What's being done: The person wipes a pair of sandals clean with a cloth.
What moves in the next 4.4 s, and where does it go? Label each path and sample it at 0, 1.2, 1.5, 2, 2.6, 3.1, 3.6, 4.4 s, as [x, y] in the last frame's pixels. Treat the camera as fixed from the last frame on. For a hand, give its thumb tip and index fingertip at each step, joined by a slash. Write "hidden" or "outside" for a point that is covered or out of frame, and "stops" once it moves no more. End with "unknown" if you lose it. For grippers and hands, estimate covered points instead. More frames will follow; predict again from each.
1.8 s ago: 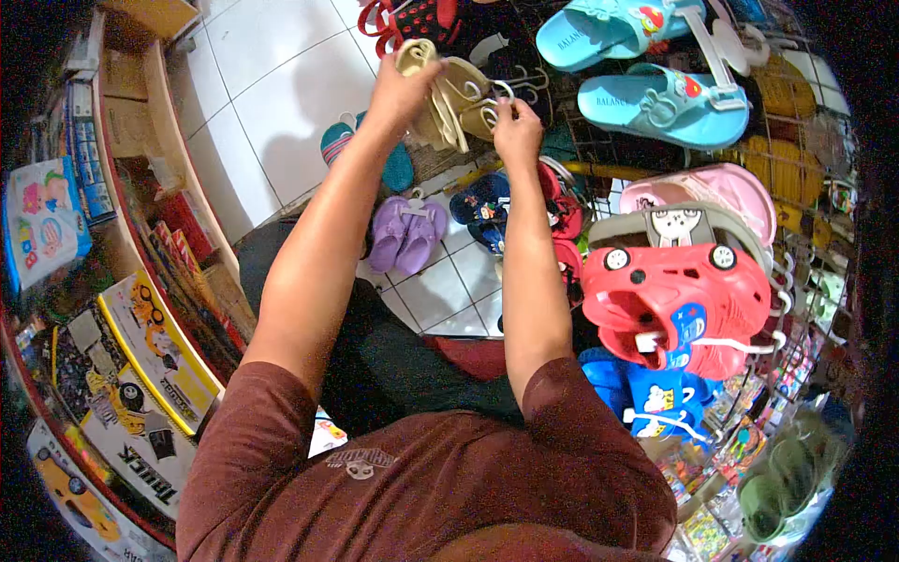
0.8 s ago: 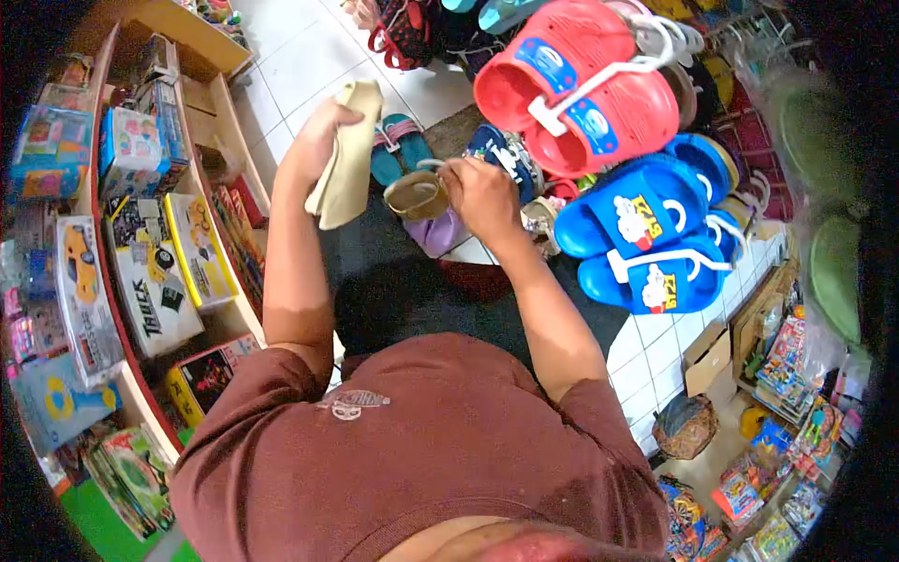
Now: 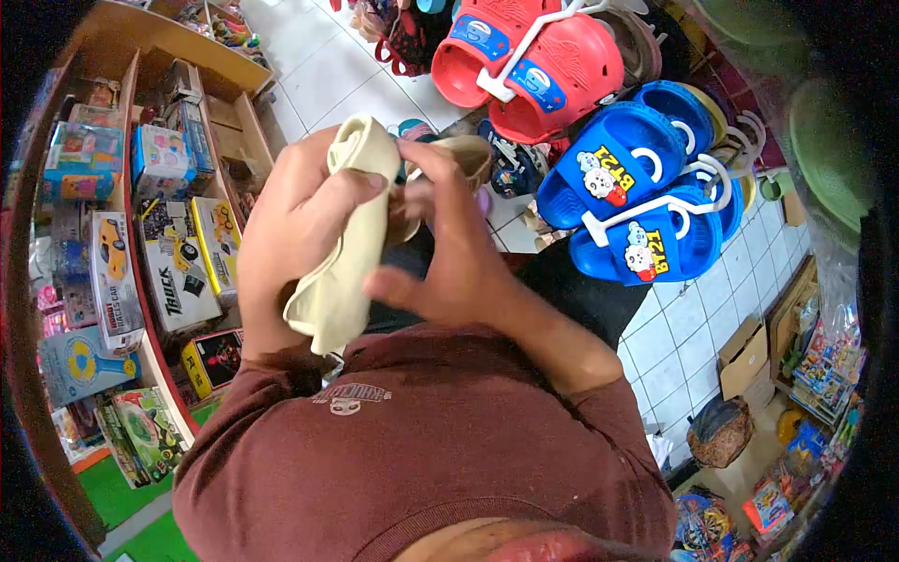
pair of beige sandals on a white hanger: [452, 163] [366, 219] [368, 221] [400, 257] [402, 249] [397, 246] [390, 243] [389, 240]
pale yellow cloth: [347, 236] [450, 216] [458, 206] [392, 178] [426, 199] [462, 217] [435, 246] [426, 234]
left hand: [380, 178]/[384, 169] [349, 139]/[340, 153] [364, 153]/[343, 162] [392, 183]/[381, 175] [388, 171]/[378, 183] [375, 164]/[375, 177] stops
right hand: [368, 252]/[403, 146] [441, 196]/[439, 194] [453, 183]/[454, 179] [401, 206]/[399, 161] [423, 198]/[419, 190] [468, 226]/[469, 198] [442, 270]/[429, 224] [430, 256]/[420, 213]

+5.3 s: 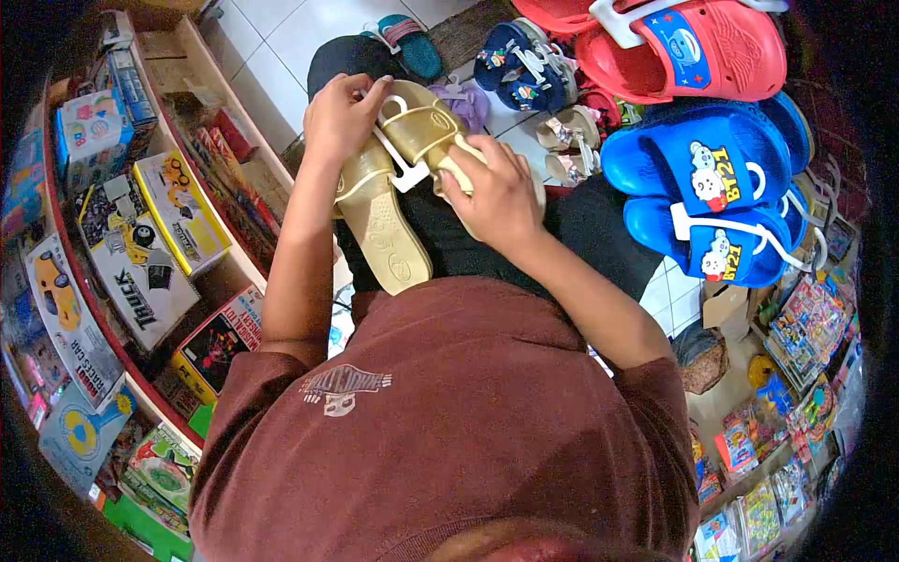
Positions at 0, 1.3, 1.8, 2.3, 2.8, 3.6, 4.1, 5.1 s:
pair of beige sandals on a white hanger: [405, 176] [406, 175] [412, 178] [405, 179] [406, 160] [403, 141] [419, 157] [428, 159]
pale yellow cloth: [471, 171] [473, 176] [506, 223] [488, 194] [523, 189] [417, 189] [438, 231] [450, 239]
left hand: [389, 80]/[372, 92] [390, 78]/[372, 87] [393, 78]/[375, 89] [392, 81]/[371, 97] [366, 71]/[351, 90] [367, 63]/[356, 79] [386, 63]/[367, 80] [400, 65]/[383, 76]
right hand: [446, 177]/[452, 151] [447, 210]/[447, 157] [505, 257]/[486, 211] [472, 232]/[446, 183] [535, 198]/[513, 158] [423, 213]/[386, 175] [461, 256]/[412, 224] [464, 264]/[421, 234]

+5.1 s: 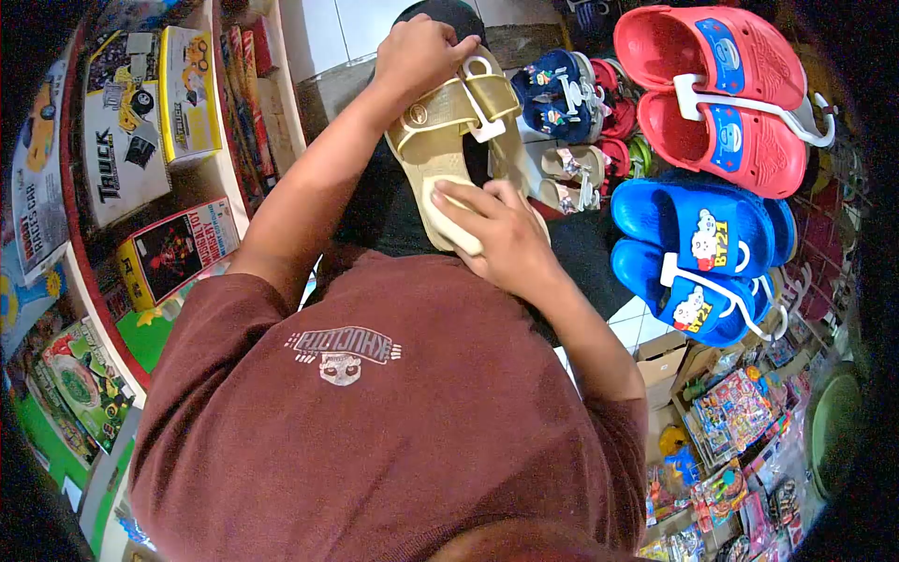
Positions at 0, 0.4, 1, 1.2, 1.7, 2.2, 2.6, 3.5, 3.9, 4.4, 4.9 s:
pair of beige sandals on a white hanger: [457, 138] [454, 132] [434, 169] [432, 156] [436, 162] [455, 153] [447, 164] [479, 169] [485, 134] [454, 148] [465, 143]
pale yellow cloth: [461, 215] [475, 175] [462, 93] [453, 92] [479, 82] [505, 90] [502, 105] [460, 138] [472, 151] [516, 81] [527, 76]
left hand: [474, 44]/[450, 47] [480, 42]/[454, 50] [466, 34]/[439, 45] [463, 31]/[433, 44] [473, 31]/[445, 44] [500, 42]/[464, 50] [494, 49]/[462, 44] [500, 53]/[464, 47] [486, 49]/[453, 48] [481, 46]/[445, 45] [488, 40]/[450, 46]
right hand: [463, 243]/[438, 200] [469, 211]/[452, 164] [427, 142]/[411, 89] [428, 129]/[427, 74] [449, 121]/[439, 71] [493, 116]/[507, 65] [497, 134]/[498, 80] [408, 186]/[402, 135] [470, 187]/[461, 130] [508, 92]/[514, 60] [533, 74]/[506, 72]

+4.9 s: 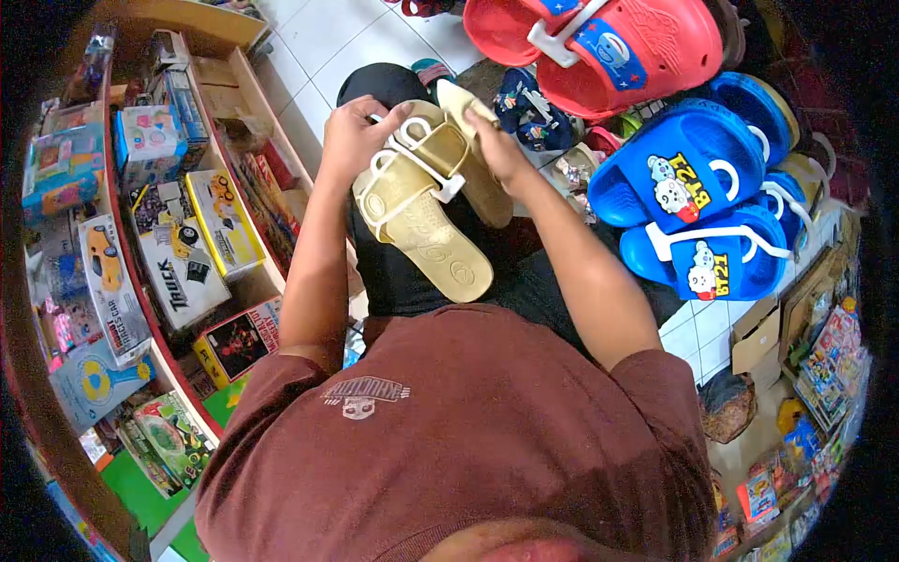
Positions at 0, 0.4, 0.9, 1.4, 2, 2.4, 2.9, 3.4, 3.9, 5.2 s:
pair of beige sandals on a white hanger: [433, 197] [428, 190] [431, 197] [389, 180] [404, 235] [402, 234] [406, 231] [414, 230] [409, 228] [403, 206]
pale yellow cloth: [466, 112] [478, 102] [483, 111] [465, 145] [467, 180] [445, 163] [460, 174] [478, 179] [459, 162] [474, 155]
left hand: [405, 105]/[385, 123] [403, 129]/[368, 113] [403, 174]/[359, 127] [385, 111]/[367, 93] [422, 168]/[421, 145] [424, 153]/[414, 151] [430, 153]/[424, 149] [435, 152]/[425, 149] [436, 149]/[425, 145] [392, 121]/[380, 129]
right hand: [465, 110]/[452, 118] [474, 102]/[454, 113] [487, 99]/[463, 99] [458, 114]/[425, 113] [484, 214]/[446, 176] [455, 185]/[425, 164] [468, 192]/[446, 180] [488, 206]/[459, 186] [464, 179]/[447, 165] [461, 159]/[455, 122]

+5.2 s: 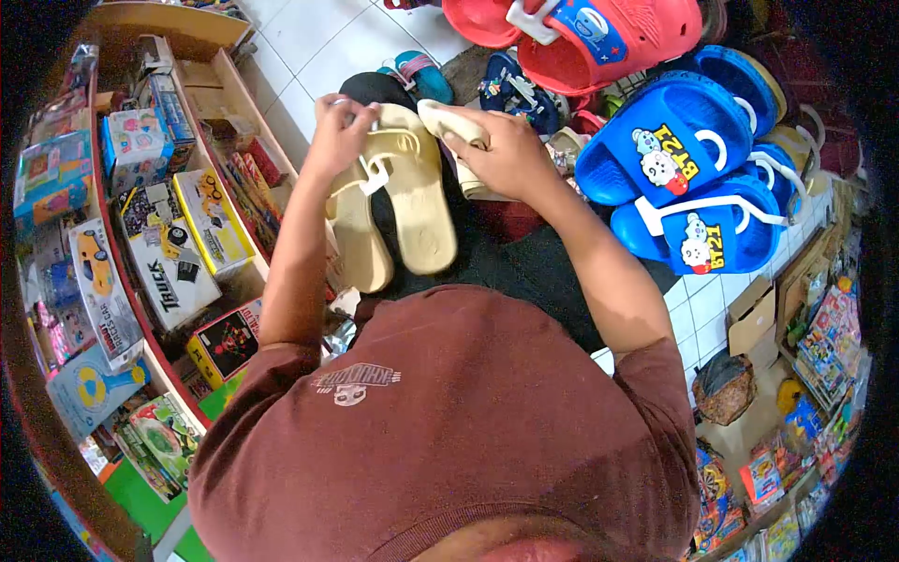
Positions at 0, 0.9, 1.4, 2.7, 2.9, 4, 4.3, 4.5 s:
pair of beige sandals on a white hanger: [389, 194] [397, 183] [404, 175] [403, 165] [407, 162] stops
pale yellow cloth: [458, 138] [435, 147] [424, 179] [409, 196] [411, 182] [416, 203] [422, 187] [423, 196]
right hand: [444, 142]/[437, 106] [429, 159]/[424, 133] [427, 198]/[405, 169] [404, 232]/[395, 197] [404, 202]/[403, 166] [424, 218]/[395, 205] [424, 201]/[401, 186] [416, 211]/[396, 193]

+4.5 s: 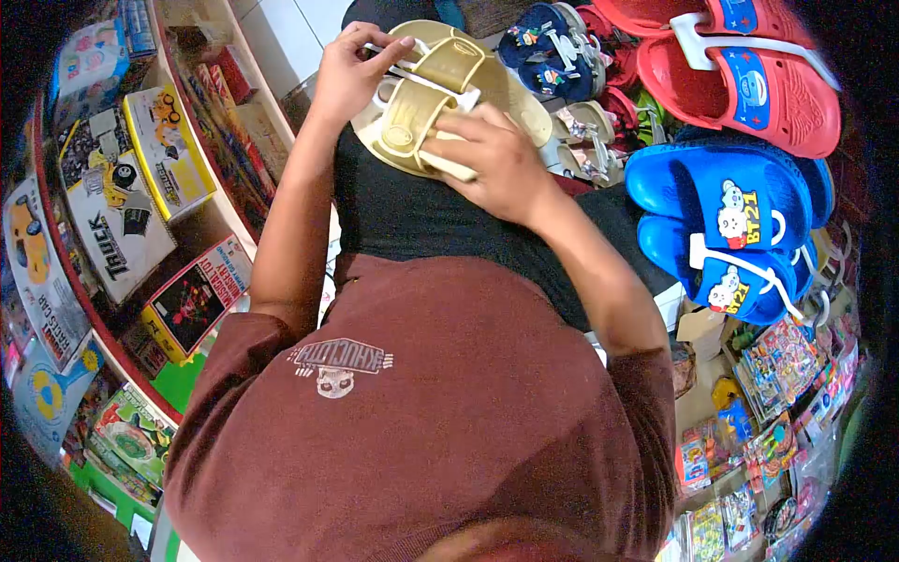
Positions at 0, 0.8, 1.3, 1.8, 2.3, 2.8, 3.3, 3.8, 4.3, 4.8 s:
pair of beige sandals on a white hanger: [438, 101] [439, 101] [443, 110] [439, 109] [446, 112] [428, 124] [422, 125] [425, 130] [421, 130] [418, 125]
pale yellow cloth: [457, 155] [471, 153] [538, 180] [487, 133] [483, 140] [477, 180] [456, 196] [461, 145] [465, 177] [458, 185]
left hand: [408, 46]/[395, 45] [412, 41]/[397, 45] [399, 45]/[389, 51] [399, 45]/[370, 47] [398, 33]/[385, 40] [380, 32]/[377, 43] [408, 30]/[398, 26] [431, 47]/[426, 38] [434, 42]/[427, 35] [405, 30]/[413, 35]
right hand: [443, 169]/[425, 144] [465, 182]/[437, 142] [536, 179]/[528, 148] [477, 132]/[483, 111] [467, 121]/[479, 117] [462, 162]/[460, 161] [440, 177]/[436, 163] [477, 170]/[455, 137] [450, 168]/[449, 144] [453, 151]/[430, 144]

